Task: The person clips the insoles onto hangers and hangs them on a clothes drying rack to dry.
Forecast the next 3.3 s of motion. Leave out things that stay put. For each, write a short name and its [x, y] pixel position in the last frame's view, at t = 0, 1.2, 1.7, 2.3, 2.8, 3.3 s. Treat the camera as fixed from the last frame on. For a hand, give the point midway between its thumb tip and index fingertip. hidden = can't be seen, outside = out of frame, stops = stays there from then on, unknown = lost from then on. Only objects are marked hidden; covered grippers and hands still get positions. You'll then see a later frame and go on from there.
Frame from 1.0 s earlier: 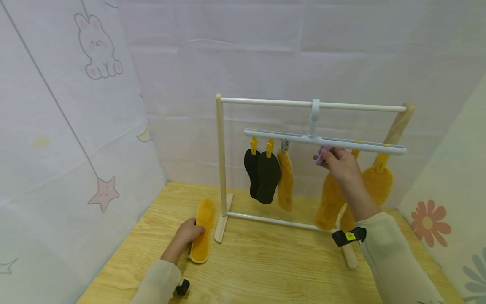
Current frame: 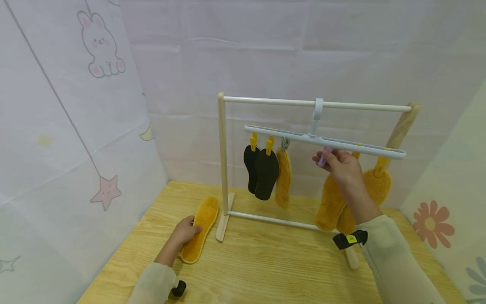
yellow fleece insole: [200, 230] [201, 230] [201, 226] [202, 224] [207, 219] [212, 218]
left hand: [205, 226] [207, 226] [206, 222] [206, 222] [211, 218] [216, 217]

